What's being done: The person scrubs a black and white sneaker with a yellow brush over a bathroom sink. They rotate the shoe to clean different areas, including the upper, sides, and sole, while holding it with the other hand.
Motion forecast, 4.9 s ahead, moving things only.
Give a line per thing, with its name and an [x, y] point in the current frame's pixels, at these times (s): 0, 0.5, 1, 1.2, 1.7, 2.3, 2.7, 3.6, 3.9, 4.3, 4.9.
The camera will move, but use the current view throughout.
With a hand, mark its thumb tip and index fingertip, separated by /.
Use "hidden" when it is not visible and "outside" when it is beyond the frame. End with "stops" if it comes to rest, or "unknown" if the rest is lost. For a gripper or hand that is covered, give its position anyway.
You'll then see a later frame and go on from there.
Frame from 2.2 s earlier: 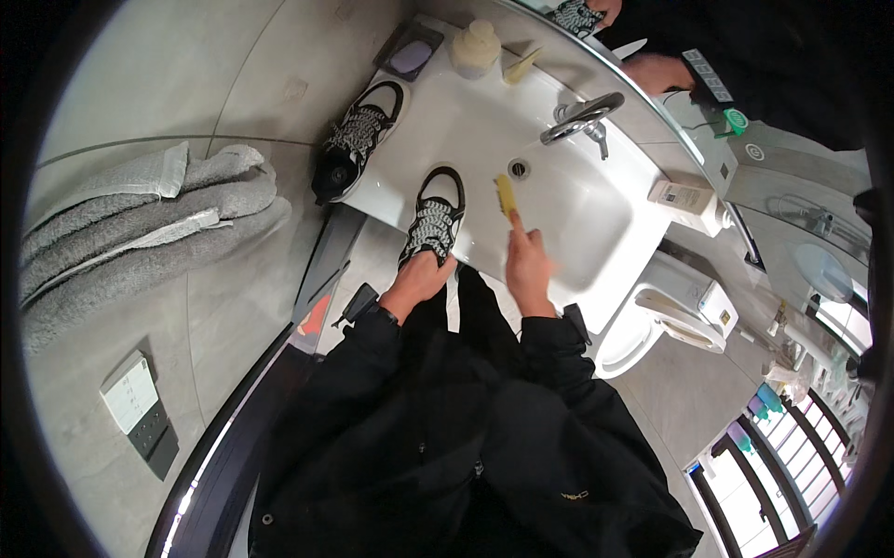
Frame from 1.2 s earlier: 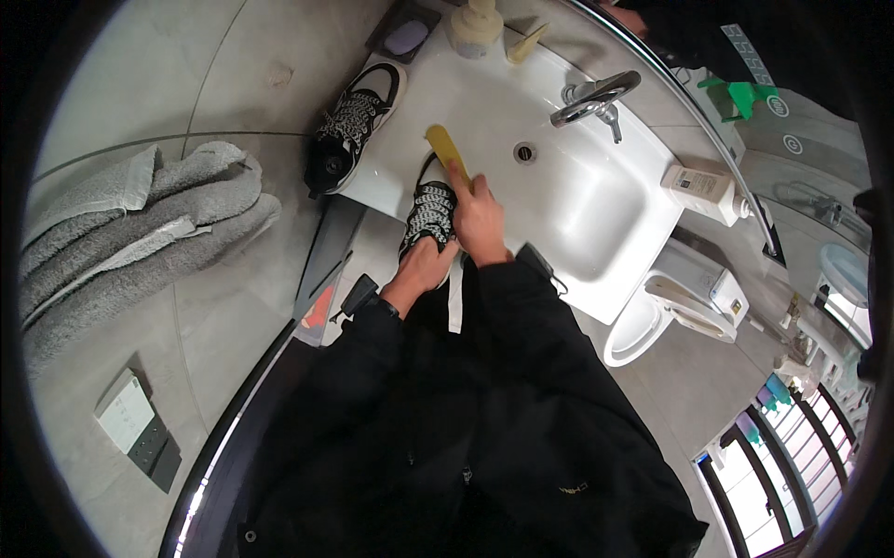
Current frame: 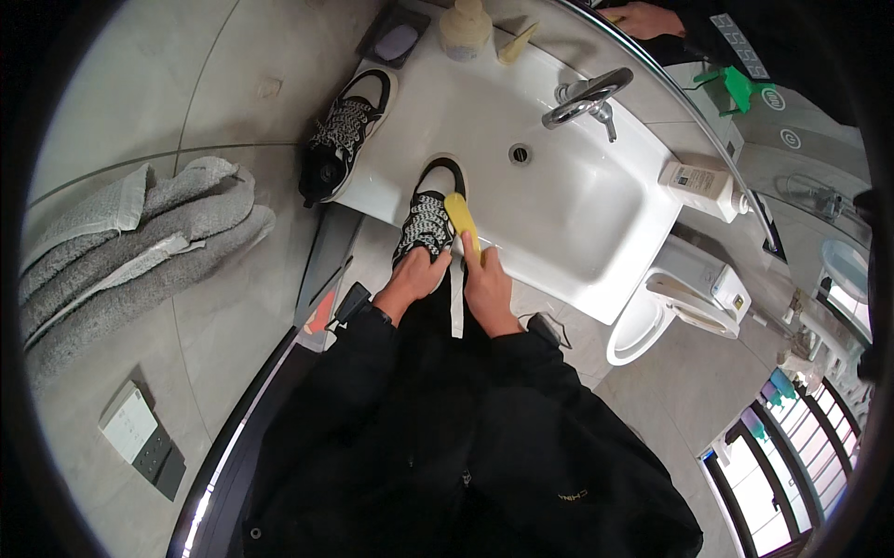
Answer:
black and white sneaker: [429, 222] [425, 222] [429, 228] [429, 220] [416, 219] [415, 211] [417, 207] [397, 229] stops
yellow scrub brush: [464, 226] [432, 171] [462, 208] [456, 174] [543, 138] [474, 221] [477, 226] [498, 176] [443, 222] [432, 213] [434, 211]
left hand: [447, 244]/[426, 257] [441, 251]/[425, 259] [445, 255]/[428, 256] [439, 252]/[423, 255] [426, 246]/[416, 235] [415, 238]/[412, 213] [405, 214]/[412, 204] [431, 224]/[432, 224] [430, 238]/[433, 236] [436, 239]/[439, 240] [442, 239]/[441, 244]
right hand: [473, 247]/[461, 206] [467, 223]/[444, 188] [482, 233]/[455, 201] [489, 227]/[469, 194] [555, 154]/[549, 154] [478, 269]/[483, 232] [487, 257]/[487, 220] [509, 203]/[504, 175] [466, 246]/[449, 221] [464, 244]/[446, 217] [449, 241]/[439, 215]

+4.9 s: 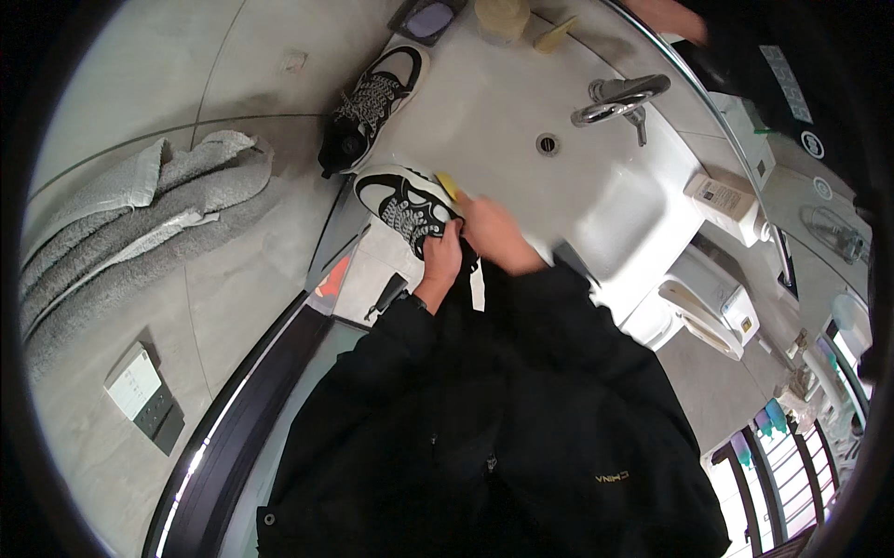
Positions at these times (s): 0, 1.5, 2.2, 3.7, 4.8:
yellow scrub brush: [454, 193] [471, 208] [551, 130] [487, 195] [487, 214]
left hand: [460, 221]/[458, 226] [451, 215]/[456, 221] [488, 226]/[462, 225] [487, 213]/[467, 213] [471, 178]/[469, 184]
right hand: [466, 225]/[459, 197] [494, 242]/[478, 216] [561, 145]/[554, 147] [515, 212]/[493, 195] [480, 246]/[492, 214]

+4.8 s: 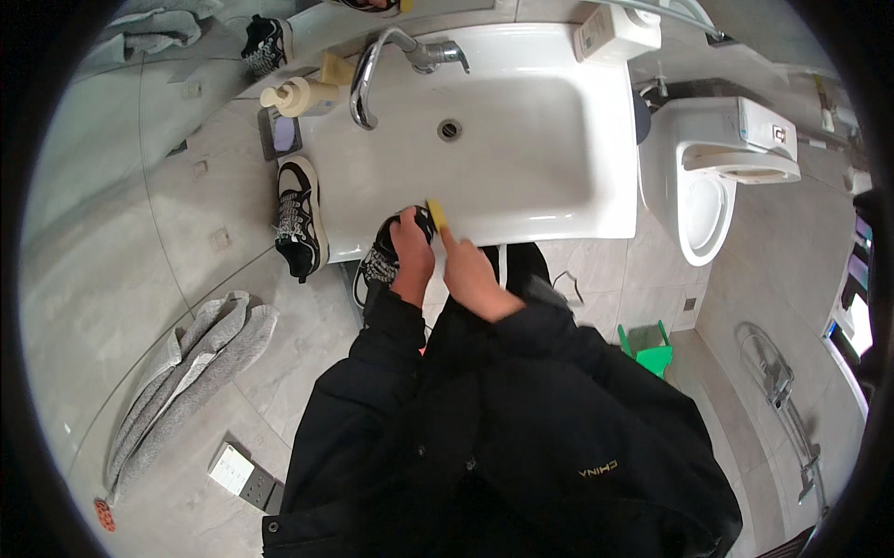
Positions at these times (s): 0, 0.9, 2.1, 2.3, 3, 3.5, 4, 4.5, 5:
black and white sneaker: [387, 252] [386, 250] [398, 254] [402, 255] [407, 255] [408, 253] [406, 253] [408, 253] [403, 246]
yellow scrub brush: [440, 223] [436, 237] [408, 222] [387, 191] [391, 204] [406, 214] [419, 232] [412, 224] [435, 193]
left hand: [407, 206]/[414, 210] [394, 203]/[403, 206] [394, 225]/[385, 216] [394, 228]/[388, 214] [403, 229]/[386, 205] [396, 225]/[386, 213] [391, 227]/[378, 213] [389, 226]/[378, 215] [380, 217]/[374, 225]
right hand: [452, 252]/[445, 220] [437, 266]/[439, 228] [413, 235]/[409, 205] [409, 229]/[401, 200] [411, 222]/[393, 199] [434, 245]/[418, 219] [438, 247]/[421, 222] [438, 241]/[416, 219] [446, 214]/[435, 194]

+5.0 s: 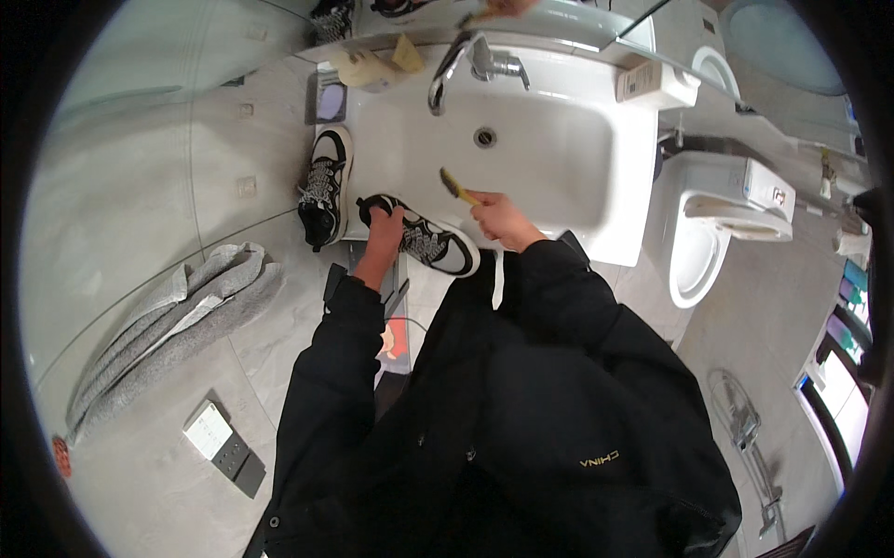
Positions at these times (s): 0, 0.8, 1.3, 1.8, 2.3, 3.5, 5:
black and white sneaker: [419, 237] [421, 243] [412, 238] [413, 237] [417, 237] [403, 248] [651, 237]
yellow scrub brush: [461, 193] [483, 182] [491, 213] [471, 209] [491, 216] [542, 163] [701, 232]
left hand: [404, 204]/[395, 211] [430, 215]/[437, 220] [432, 217]/[435, 222] [436, 218]/[438, 225] [433, 214]/[435, 221] [425, 233]/[426, 224] [611, 205]/[603, 207]
right hand: [469, 214]/[459, 194] [499, 187]/[491, 178] [519, 217]/[493, 209] [511, 214]/[484, 207] [526, 229]/[501, 215] [553, 191]/[545, 167] [694, 258]/[692, 238]

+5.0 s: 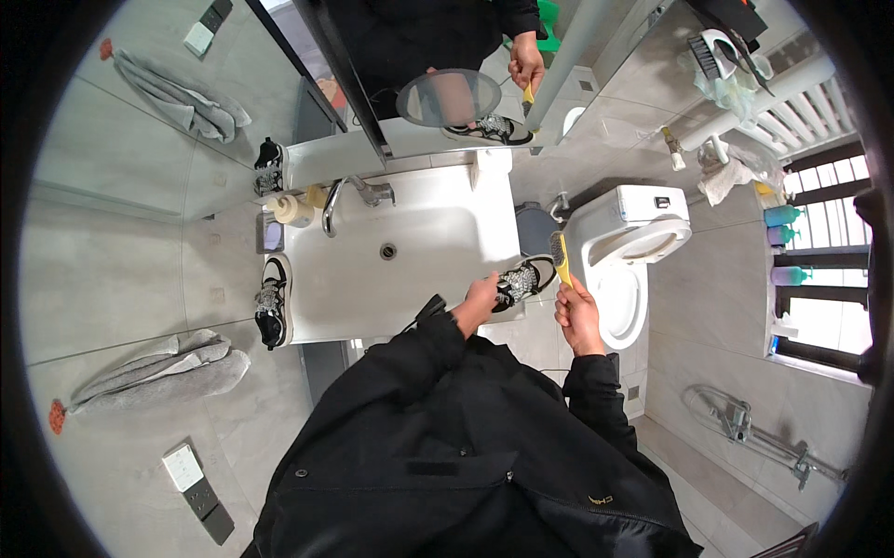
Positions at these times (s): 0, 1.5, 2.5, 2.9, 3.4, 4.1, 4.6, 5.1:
yellow scrub brush: [563, 264] [496, 204] [478, 194] [481, 194] [486, 201] [501, 221] [489, 248] [417, 270]
left hand: [497, 276]/[494, 281] [476, 139]/[478, 130] [473, 144]/[472, 144] [475, 146]/[473, 148] [479, 144]/[478, 140] [468, 142]/[472, 145] [348, 314]/[351, 316] [260, 294]/[267, 283]
right hand: [563, 287]/[559, 272] [495, 221]/[487, 209] [479, 209]/[470, 198] [482, 211]/[473, 199] [488, 218]/[478, 207] [506, 246]/[494, 235] [504, 270]/[488, 262] [438, 286]/[421, 290]

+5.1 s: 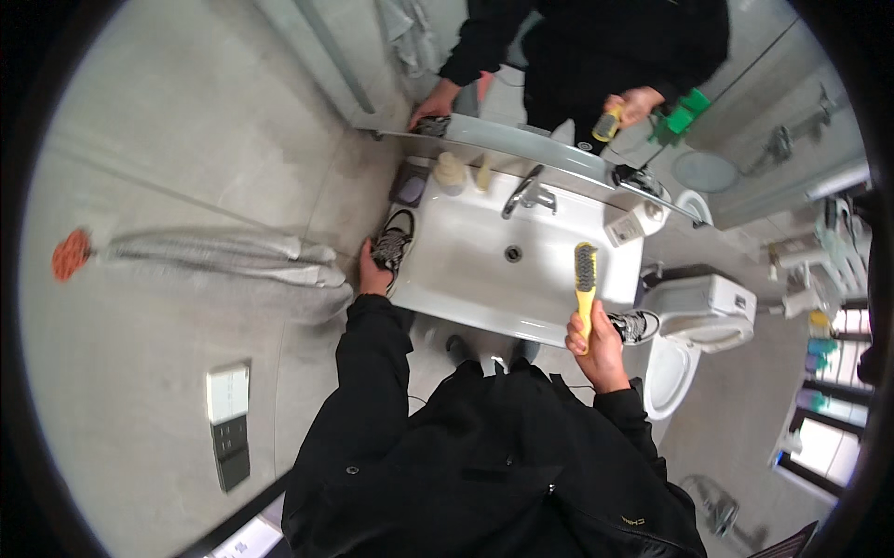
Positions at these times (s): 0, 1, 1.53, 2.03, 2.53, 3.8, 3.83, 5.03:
black and white sneaker: [391, 244] [458, 294] [494, 297] [497, 285] [497, 283] [499, 284] [502, 285] [488, 273]
yellow scrub brush: [585, 283] [495, 264] [502, 267] [547, 249] [555, 250] [499, 263] [512, 258] [537, 243]
left hand: [369, 239]/[379, 233] [491, 311]/[496, 294] [523, 303]/[522, 286] [528, 295]/[528, 279] [518, 297]/[522, 282] [511, 308]/[512, 289] [512, 306]/[513, 288] [517, 295]/[516, 282]
right hand: [598, 304]/[582, 302] [552, 277]/[529, 252] [556, 280]/[537, 256] [548, 278]/[544, 249] [555, 279]/[557, 255] [548, 281]/[551, 260] [549, 280]/[553, 259] [533, 271]/[534, 248]

